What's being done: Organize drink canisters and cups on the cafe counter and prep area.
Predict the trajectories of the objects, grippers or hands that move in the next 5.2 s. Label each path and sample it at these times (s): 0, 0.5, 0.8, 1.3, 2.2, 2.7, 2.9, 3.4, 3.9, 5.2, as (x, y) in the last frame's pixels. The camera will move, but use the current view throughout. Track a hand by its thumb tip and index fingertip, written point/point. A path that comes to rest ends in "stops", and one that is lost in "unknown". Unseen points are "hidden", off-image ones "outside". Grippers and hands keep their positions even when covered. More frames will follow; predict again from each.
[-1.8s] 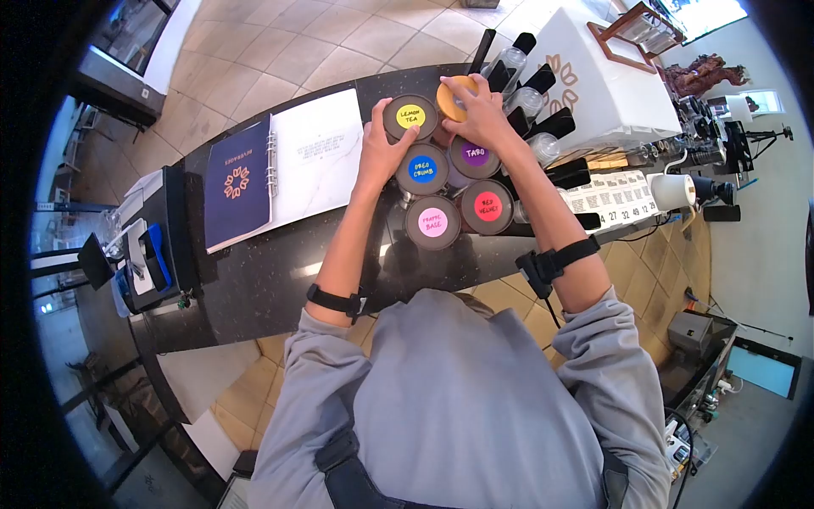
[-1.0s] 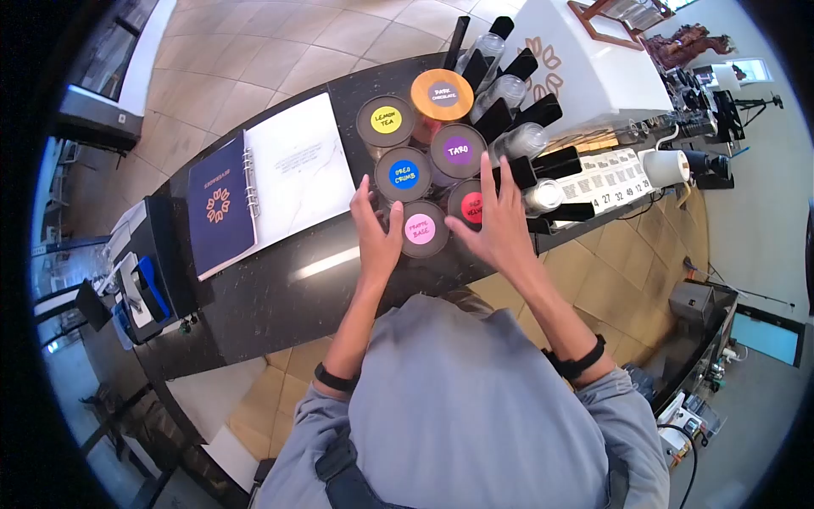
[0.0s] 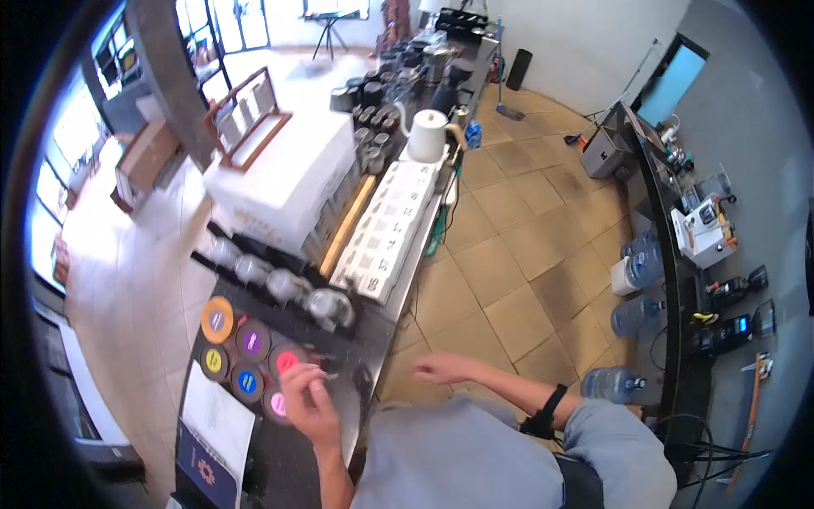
clear round glass dish: hidden hidden hidden hidden (690, 180) (690, 180) (690, 180) (690, 180) (691, 181) (637, 115)
clear round glass dish: hidden hidden hidden hidden (692, 190) (692, 190) (692, 190) (692, 190) (692, 190) (654, 130)
left hand: (315, 382)/(318, 375) (476, 319)/(475, 317) (442, 339)/(436, 344) (518, 224)/(513, 228) (560, 171)/(556, 174) (635, 145)/(634, 146) (659, 152)/(660, 152) (685, 173)/(690, 170) (689, 181)/(696, 178) (641, 117)/(636, 108)
right hand: (416, 378)/(414, 374) (545, 397)/(543, 404) (552, 378)/(548, 383) (594, 297)/(589, 298) (629, 203)/(627, 205) (662, 165)/(662, 167) (674, 169)/(676, 169) (686, 183)/(694, 186) (688, 186)/(698, 191) (654, 128)/(661, 132)

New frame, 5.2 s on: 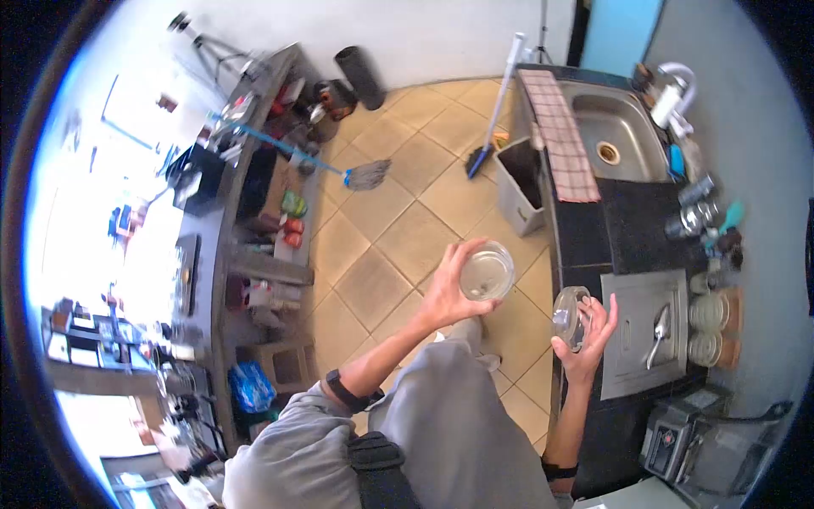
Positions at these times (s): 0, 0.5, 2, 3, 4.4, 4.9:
clear round glass dish: (486, 272) (306, 275) (191, 221) (187, 220) (182, 222) (179, 222)
clear round glass dish: (571, 318) (407, 283) (213, 209) (199, 217) (193, 218) (192, 220)
left hand: (494, 302)/(482, 239) (316, 296)/(293, 253) (198, 218)/(183, 222) (194, 217)/(181, 220) (188, 220)/(176, 226) (187, 223)/(178, 229)
right hand: (554, 338)/(613, 295) (390, 307)/(440, 242) (216, 218)/(206, 199) (201, 224)/(192, 210) (195, 221)/(195, 217) (193, 221)/(198, 213)

